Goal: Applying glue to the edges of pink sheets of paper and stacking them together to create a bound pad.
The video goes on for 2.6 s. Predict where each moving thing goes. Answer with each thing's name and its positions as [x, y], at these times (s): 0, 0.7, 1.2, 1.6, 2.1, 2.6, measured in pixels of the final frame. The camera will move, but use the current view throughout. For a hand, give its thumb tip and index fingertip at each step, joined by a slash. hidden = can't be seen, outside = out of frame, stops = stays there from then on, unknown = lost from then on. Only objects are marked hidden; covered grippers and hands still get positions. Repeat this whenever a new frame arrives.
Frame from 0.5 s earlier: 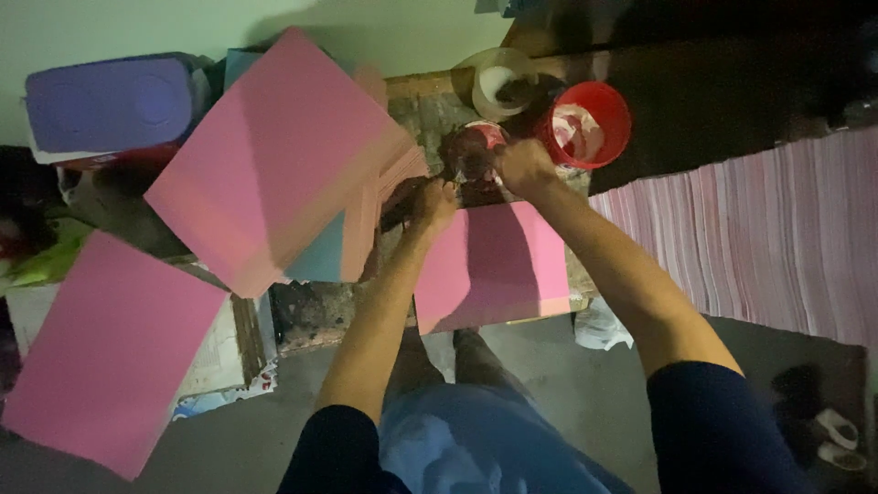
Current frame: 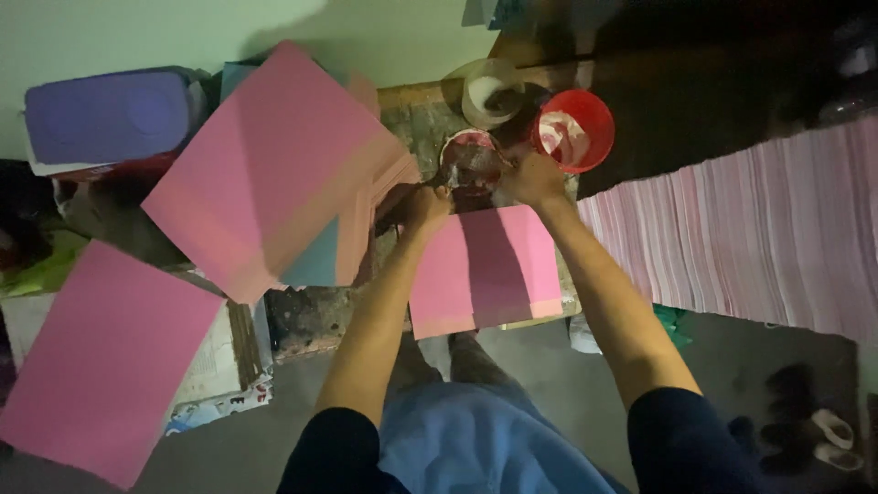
glue brush: [502, 163] [482, 161] [496, 183] [486, 164] [497, 174] [486, 169]
right hand: [497, 167]/[508, 169] [494, 180]/[501, 179] [506, 195]/[510, 190] [495, 173]/[499, 176] [505, 185]/[506, 178] [500, 177]/[500, 177]

